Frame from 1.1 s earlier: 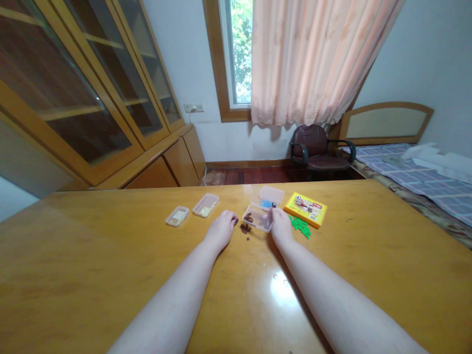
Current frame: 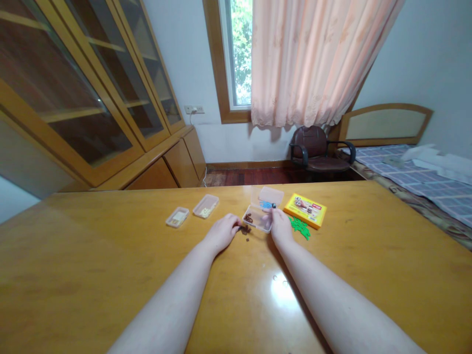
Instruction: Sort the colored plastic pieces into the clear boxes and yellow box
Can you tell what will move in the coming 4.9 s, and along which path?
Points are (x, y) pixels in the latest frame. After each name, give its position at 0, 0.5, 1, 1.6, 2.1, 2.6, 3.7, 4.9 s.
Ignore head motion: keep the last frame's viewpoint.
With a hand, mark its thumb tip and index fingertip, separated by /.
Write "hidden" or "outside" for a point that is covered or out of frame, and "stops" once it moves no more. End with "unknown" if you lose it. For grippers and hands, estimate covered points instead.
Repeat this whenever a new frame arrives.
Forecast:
left hand: (240, 227)/(242, 227) (230, 214)/(233, 213) (237, 217)/(241, 213) (242, 228)/(247, 227) (241, 228)/(242, 228) (235, 216)/(236, 213) (236, 225)/(242, 225) (238, 220)/(242, 218)

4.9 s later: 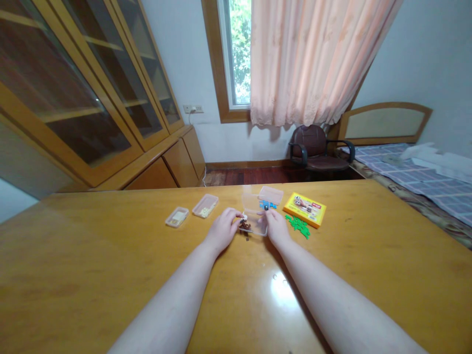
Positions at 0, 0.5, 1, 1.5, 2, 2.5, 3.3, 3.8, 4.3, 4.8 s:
clear hinged plastic box: (253, 222) (257, 217) (257, 217) (256, 218) (257, 216) (258, 216) (258, 217) (253, 222) (260, 214) (259, 215)
left hand: (238, 219)/(241, 218) (240, 234)/(240, 228) (238, 228)/(239, 228) (231, 217)/(232, 218) (235, 219)/(238, 220) (235, 230)/(245, 229) (239, 227)/(240, 227) (237, 217)/(239, 216) (249, 236)/(252, 232) (241, 228)/(247, 226)
right hand: (265, 211)/(260, 216) (271, 208)/(265, 212) (272, 208)/(265, 212) (271, 209)/(264, 213) (273, 208)/(266, 212) (273, 207)/(266, 211) (273, 208)/(266, 211) (267, 211)/(262, 217) (276, 207)/(267, 210) (274, 206)/(267, 210)

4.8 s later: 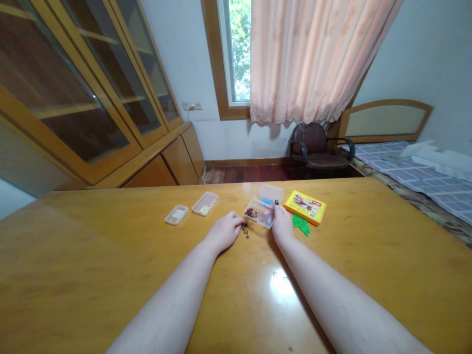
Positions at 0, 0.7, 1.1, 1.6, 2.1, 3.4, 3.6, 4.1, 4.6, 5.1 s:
left hand: (241, 225)/(247, 224) (236, 222)/(235, 222) (236, 222)/(235, 221) (233, 216)/(234, 215) (237, 218)/(239, 216) (239, 225)/(241, 224) (239, 226)/(241, 225) (236, 220)/(238, 221) (223, 207)/(224, 207) (231, 224)/(224, 226)

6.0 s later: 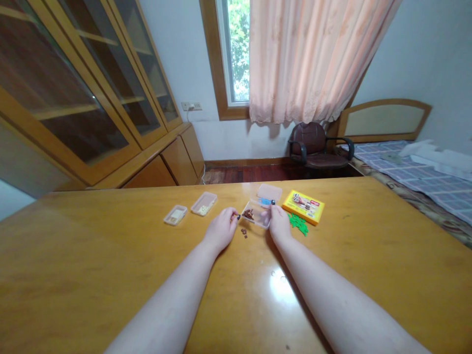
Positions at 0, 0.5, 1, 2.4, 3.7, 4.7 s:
small brown plastic pieces: (244, 232) (244, 232) (244, 231) (241, 227) (249, 213) (249, 214)
left hand: (236, 218)/(239, 216) (239, 230)/(242, 227) (239, 228)/(241, 229) (242, 228)/(242, 226) (243, 238)/(237, 243) (245, 229)/(244, 225)

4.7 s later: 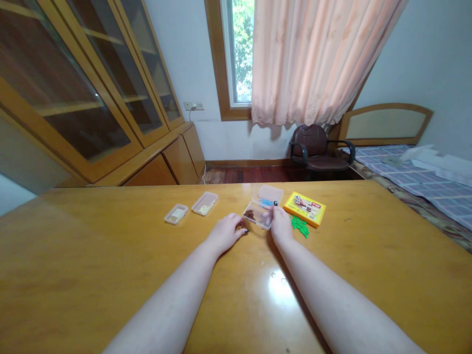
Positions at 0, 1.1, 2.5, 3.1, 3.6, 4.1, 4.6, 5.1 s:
clear hinged plastic box: (258, 214) (258, 214) (257, 215) (256, 217) (254, 218) (249, 217) (253, 219) (250, 216)
left hand: (246, 230)/(245, 225) (241, 225)/(239, 223) (237, 225)/(235, 229) (235, 221)/(233, 225) (248, 227)/(237, 200) (248, 225)/(237, 199) (250, 233)/(242, 210) (247, 224)/(245, 205)
right hand: (274, 205)/(266, 210) (274, 206)/(266, 209) (272, 206)/(265, 211) (270, 207)/(263, 212) (268, 206)/(261, 212) (260, 208)/(250, 215) (265, 205)/(253, 209) (253, 217)/(255, 207)

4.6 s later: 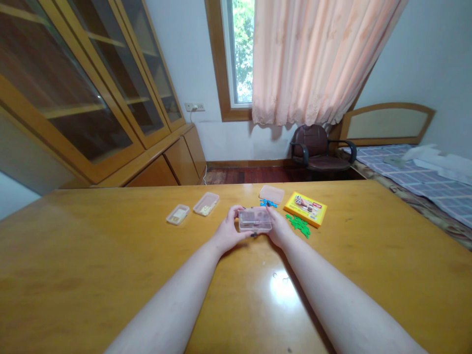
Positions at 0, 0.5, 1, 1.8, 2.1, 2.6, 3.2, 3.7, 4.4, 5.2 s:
clear hinged plastic box: (254, 219) (251, 216) (248, 215) (233, 208) (234, 202) stops
small brown plastic pieces: (247, 221) (246, 220) (245, 218) (235, 209) (235, 202) (232, 201) stops
clear pinkish plastic box: (271, 194) (271, 194) (271, 194) (271, 194) (271, 194) (271, 194) (269, 196) (257, 216) (261, 219) (255, 228)
small blue plastic pieces: (268, 204) (268, 204) (268, 204) (268, 204) (268, 204) (268, 204) (268, 207) (255, 229) (253, 246) (253, 246)
left hand: (251, 233)/(244, 210) (248, 225)/(246, 206) (244, 224)/(242, 205) (234, 218)/(234, 210) (241, 223)/(238, 206) (238, 220)/(237, 209) (235, 217)/(235, 206) stops
right hand: (266, 205)/(254, 210) (254, 218)/(256, 207) (256, 213)/(258, 205) (265, 210)/(263, 207) (265, 211)/(262, 207) (271, 204)/(270, 193) (280, 204)/(268, 196) (268, 231)/(259, 218) (266, 227)/(266, 208) (259, 237)/(256, 218)

